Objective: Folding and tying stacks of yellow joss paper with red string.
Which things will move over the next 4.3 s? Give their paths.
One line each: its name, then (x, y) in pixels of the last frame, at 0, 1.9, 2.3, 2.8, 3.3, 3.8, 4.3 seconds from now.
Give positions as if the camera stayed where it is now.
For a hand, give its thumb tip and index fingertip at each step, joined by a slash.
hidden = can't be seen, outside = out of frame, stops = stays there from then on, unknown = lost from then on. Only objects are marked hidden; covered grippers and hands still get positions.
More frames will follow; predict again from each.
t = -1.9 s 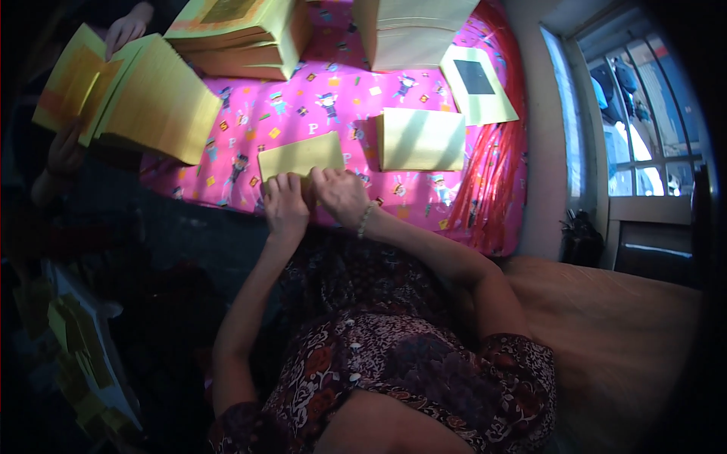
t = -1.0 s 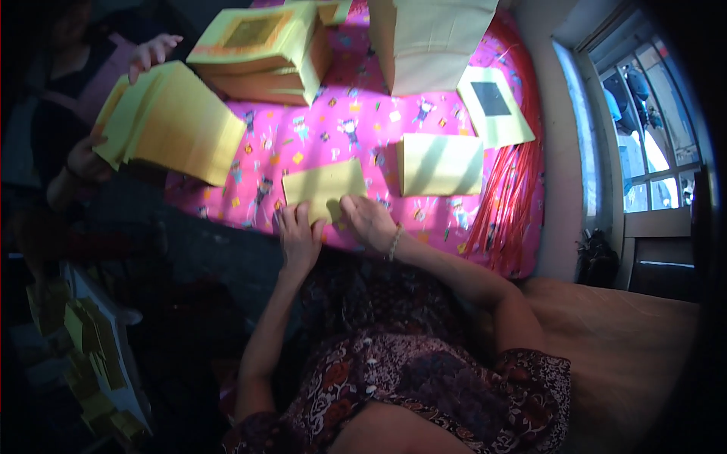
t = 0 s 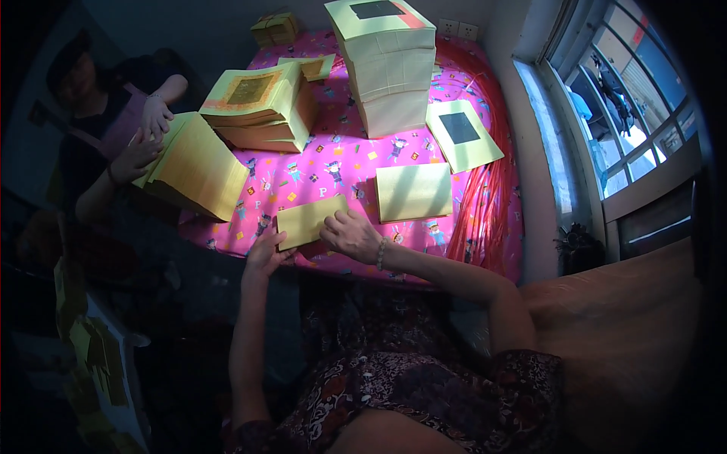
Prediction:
folded yellow joss paper: (312, 221) (409, 195) (412, 189) stops
left hand: (282, 229)/(287, 224) (384, 206)/(369, 190) (372, 185)/(358, 175) (333, 84)/(326, 80) (327, 42)/(328, 57) (316, 31)/(322, 49) outside/(348, 14)
right hand: (330, 239)/(326, 229) (441, 202)/(449, 197) (456, 170)/(466, 159) (438, 55)/(438, 18) (424, 50)/(415, 19) (422, 48)/(412, 22) (417, 46)/(415, 17)

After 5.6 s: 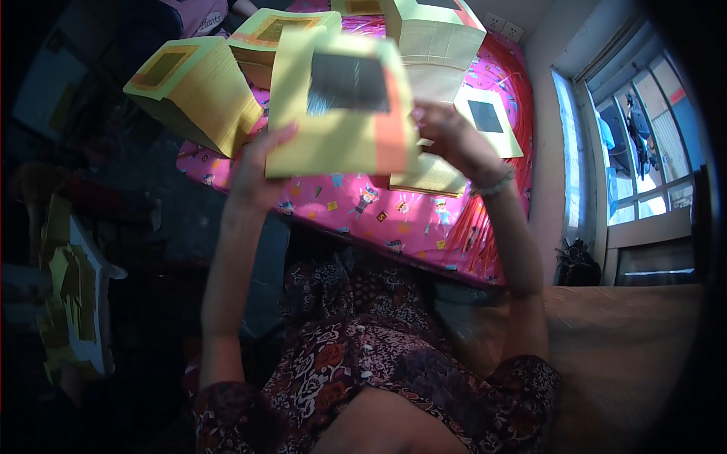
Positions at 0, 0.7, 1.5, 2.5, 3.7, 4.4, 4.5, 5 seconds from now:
stack of yellow joss paper with silver foil: (341, 102) (332, 183) hidden (339, 179) stops
yellow joss paper sheets with silver foil: (343, 96) (333, 181) hidden (340, 178) stops
left hand: (288, 123)/(301, 117) (305, 210)/(310, 200) unknown
right hand: (423, 114)/(404, 110) (371, 200)/(368, 194) (416, 197)/(419, 180) (374, 191)/(382, 178) (383, 228)/(383, 214) stops

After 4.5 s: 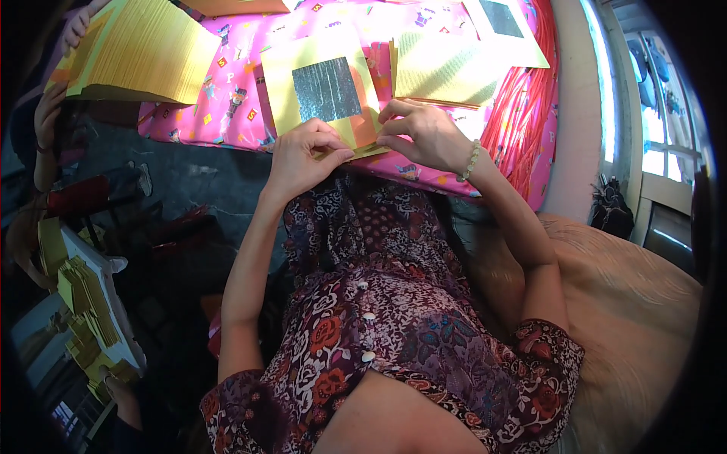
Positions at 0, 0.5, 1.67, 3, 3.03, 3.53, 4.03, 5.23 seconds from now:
yellow joss paper sheets with silver foil: (324, 93) (323, 94) (312, 65) (316, 72) (317, 72) (314, 69) stops
left hand: (350, 154)/(342, 149) (350, 153)/(341, 149) (287, 83)/(270, 85) (288, 84)/(272, 87) (288, 85)/(272, 87) (290, 78)/(268, 76) (310, 88)/(296, 76) (312, 84)/(296, 74)
right hand: (385, 143)/(388, 134) (388, 145)/(385, 135) (361, 66)/(376, 67) (361, 72)/(371, 64) (360, 72)/(371, 63) (361, 73)/(365, 59) (354, 73)/(352, 65) (341, 85)/(342, 76)

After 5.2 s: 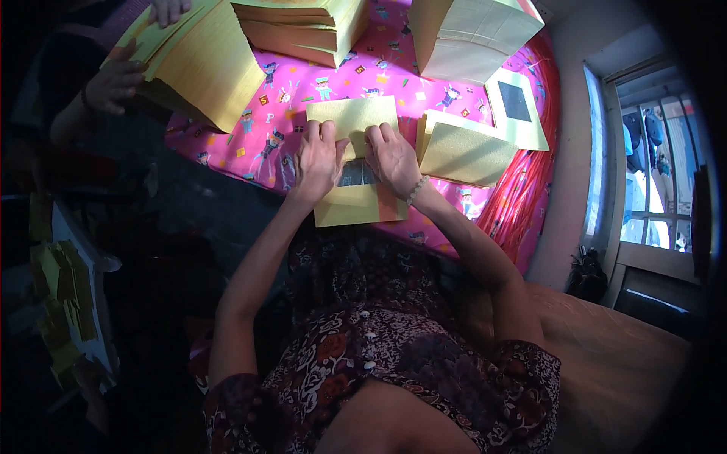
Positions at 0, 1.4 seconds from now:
yellow joss paper sheets with silver foil: (352, 126) (381, 96)
left hand: (345, 143)/(333, 130) (323, 122)/(323, 101)
right hand: (370, 149)/(373, 141) (430, 124)/(450, 100)

